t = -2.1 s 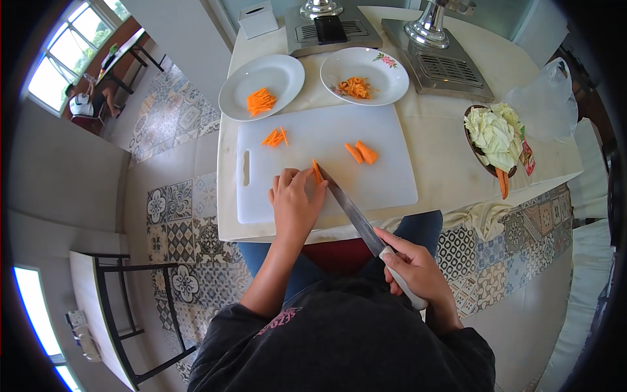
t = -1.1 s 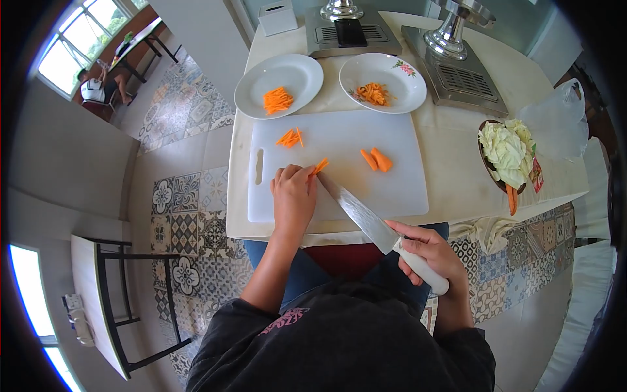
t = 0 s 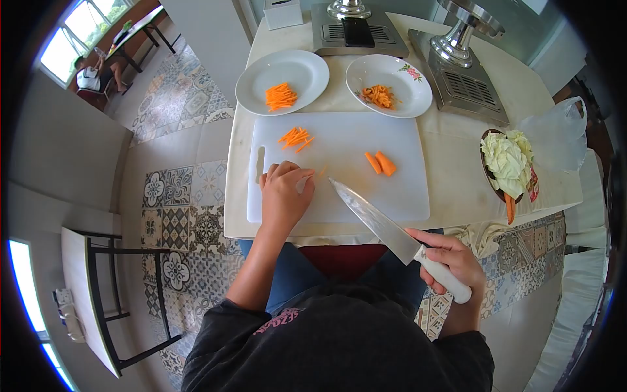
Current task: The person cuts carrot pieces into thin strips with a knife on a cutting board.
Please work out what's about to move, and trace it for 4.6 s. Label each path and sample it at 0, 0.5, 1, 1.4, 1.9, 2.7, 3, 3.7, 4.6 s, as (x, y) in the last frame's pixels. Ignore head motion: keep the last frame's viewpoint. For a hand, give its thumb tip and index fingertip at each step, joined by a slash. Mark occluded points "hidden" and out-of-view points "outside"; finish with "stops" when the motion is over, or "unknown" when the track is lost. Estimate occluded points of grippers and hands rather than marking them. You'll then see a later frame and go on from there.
white-handled kitchen knife: (396, 238) (377, 224) (369, 210) (374, 230) (358, 210) (361, 218) (392, 220) (418, 210) (385, 226)
narrow carrot piece: (373, 163) (373, 163) (373, 163) (373, 163) (373, 163) (373, 163) (373, 163) (376, 167) (344, 186)
left hand: (307, 182)/(310, 172) (306, 174)/(311, 163) (294, 157)/(295, 144) (301, 179)/(309, 163) (293, 159)/(300, 144) (296, 148)/(287, 134) (300, 147)/(291, 131) (370, 175)/(374, 164) (329, 183)/(332, 167)
right hand: (428, 251)/(408, 232) (403, 230)/(383, 214) (391, 222)/(375, 201) (399, 239)/(381, 221) (379, 219)/(363, 199) (379, 231)/(365, 208) (412, 244)/(400, 213) (429, 243)/(428, 213) (399, 260)/(394, 227)

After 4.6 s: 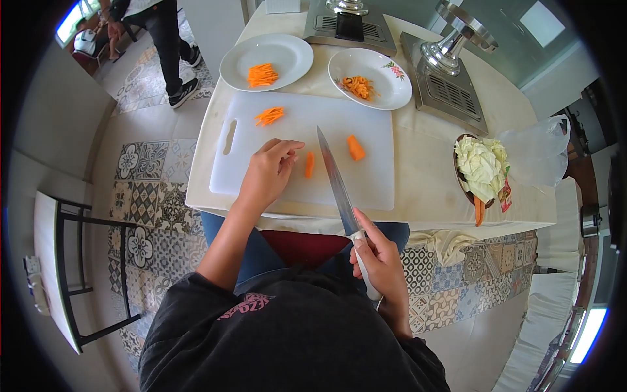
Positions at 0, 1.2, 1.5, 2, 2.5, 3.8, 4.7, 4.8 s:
white-handled kitchen knife: (346, 209) (335, 202) (338, 201) (336, 187) (332, 192) (333, 191) (328, 184) (329, 184)
left hand: (295, 160)/(300, 145) (316, 175)/(311, 161) (315, 173)/(311, 160) (315, 178)/(313, 161) (312, 176)/(312, 163) stops
right hand: (357, 245)/(355, 211) (339, 234)/(343, 203) (345, 234)/(350, 200) (339, 235)/(348, 196) (339, 243)/(343, 202) (340, 244)/(344, 202) (333, 236)/(335, 195) (336, 233)/(341, 194)

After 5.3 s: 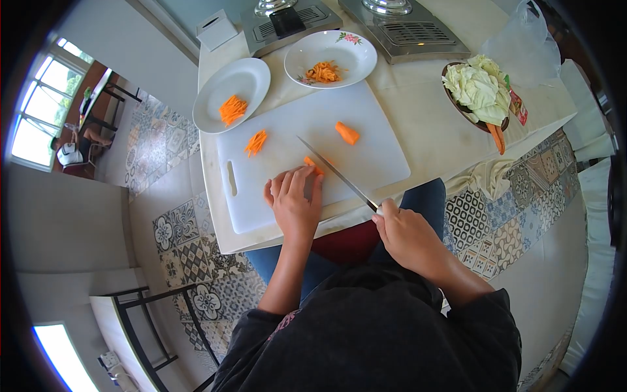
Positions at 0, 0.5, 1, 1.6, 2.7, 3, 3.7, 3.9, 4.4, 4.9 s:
white-handled kitchen knife: (360, 194) (362, 196) (344, 190) (341, 191) (338, 188) (349, 179) (338, 187) stops
left hand: (318, 176)/(311, 169) (316, 178)/(309, 169) (314, 179)/(310, 171) (314, 178)/(309, 171) (313, 180)/(308, 172) (314, 180)/(310, 172) (314, 179)/(309, 171) (313, 179)/(309, 172) (312, 180)/(309, 173) (295, 170)/(295, 144)
right hand: (375, 218)/(388, 219) (385, 228)/(399, 224) (365, 223)/(381, 221) (364, 226)/(379, 224) (361, 220)/(374, 216) (373, 216)/(385, 211) (361, 224)/(374, 219) stops

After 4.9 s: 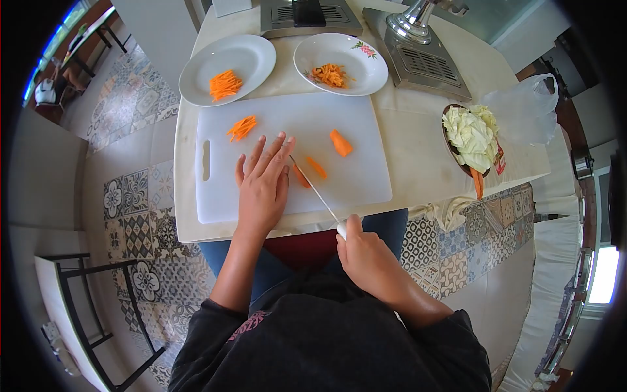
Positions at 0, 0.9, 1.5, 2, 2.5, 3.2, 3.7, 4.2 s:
white-handled kitchen knife: (321, 199) (319, 204) (336, 194) (339, 200) (349, 205) (325, 206) stops
left hand: (281, 169)/(290, 141) (276, 171)/(294, 142) (284, 175)/(293, 150) (312, 167)/(314, 162) (281, 160)/(280, 155) (293, 190)/(286, 152) (296, 189)/(291, 151) (295, 189)/(294, 157)
right hand: (339, 237)/(352, 234) (337, 243)/(347, 240) (355, 229)/(365, 216) (360, 236)/(368, 221) (371, 248)/(379, 238) (348, 246)/(359, 244) (344, 247)/(356, 244) (340, 249)/(355, 250)

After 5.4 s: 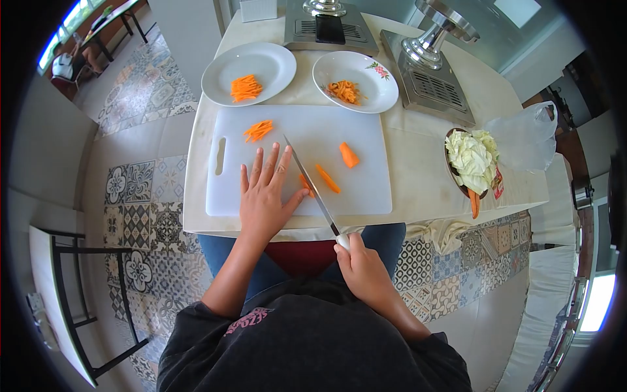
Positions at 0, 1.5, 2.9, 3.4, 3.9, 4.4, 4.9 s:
white-handled kitchen knife: (323, 208) (347, 203) (350, 209) (337, 213) (334, 205) (342, 199) (331, 205)
thin carrot slice: (327, 178) (343, 180) stops
left hand: (303, 191)/(287, 147) (306, 194)/(308, 183) (296, 177)/(298, 170) (303, 176)/(296, 182) (309, 193)/(305, 181) (301, 178)/(291, 185) (302, 185)/(302, 176)
right hand: (336, 247)/(348, 245) (362, 239)/(367, 238) (363, 248)/(370, 248) (350, 253)/(356, 250) (348, 245)/(351, 231) (356, 241)/(359, 222) (343, 245)/(354, 243)

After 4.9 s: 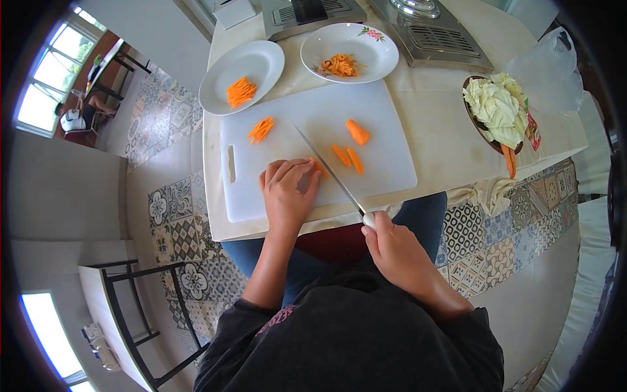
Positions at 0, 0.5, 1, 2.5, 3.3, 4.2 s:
left hand: (314, 175)/(311, 166) (318, 177)/(314, 167) (316, 177)/(313, 171) (313, 177)/(314, 148) (313, 173)/(305, 141) (308, 172)/(302, 140)

